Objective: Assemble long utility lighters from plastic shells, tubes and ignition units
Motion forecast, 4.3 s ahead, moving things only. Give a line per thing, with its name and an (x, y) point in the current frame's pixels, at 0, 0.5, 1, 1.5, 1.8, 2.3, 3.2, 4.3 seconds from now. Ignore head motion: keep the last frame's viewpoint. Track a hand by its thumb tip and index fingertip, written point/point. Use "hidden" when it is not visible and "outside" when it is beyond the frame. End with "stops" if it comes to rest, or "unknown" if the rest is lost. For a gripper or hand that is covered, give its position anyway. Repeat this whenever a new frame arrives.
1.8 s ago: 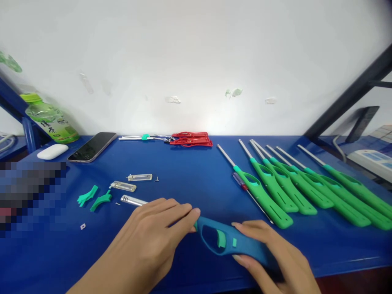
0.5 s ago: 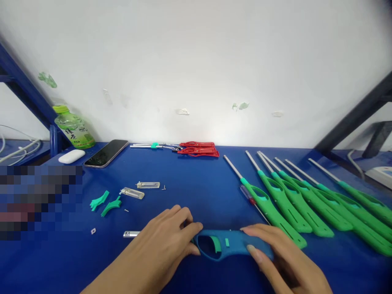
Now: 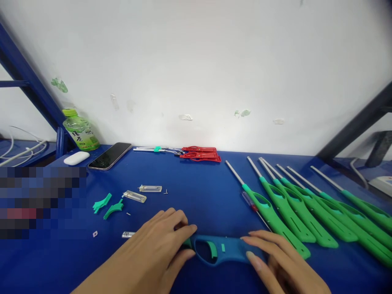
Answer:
screwdriver with clear and red handle: (254, 207) (254, 207) (254, 207) (254, 207) (244, 203) (324, 214) (301, 219) (329, 243)
tiny metal screw: (165, 194) hidden hidden hidden hidden hidden (240, 253) (256, 258)
left hand: (184, 242)/(198, 229) (157, 201)/(162, 191) (160, 192)/(163, 195) (183, 200)/(182, 203) (216, 221)/(231, 228) (228, 242)/(236, 249) (237, 248)/(249, 264) (255, 255)/(246, 234)

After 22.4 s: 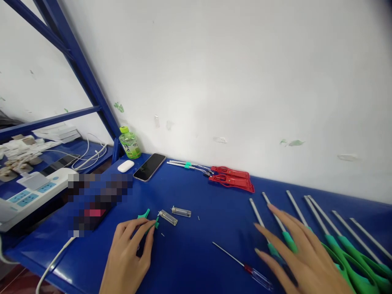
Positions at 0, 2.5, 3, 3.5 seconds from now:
red plastic shell half: (232, 180) hidden hidden outside
metal tube with green collar and wires: (187, 167) (186, 166) (185, 166) (163, 220)
left hand: (153, 227)/(157, 221) (193, 170)/(194, 162) (193, 173)/(194, 164) (186, 231)/(188, 221)

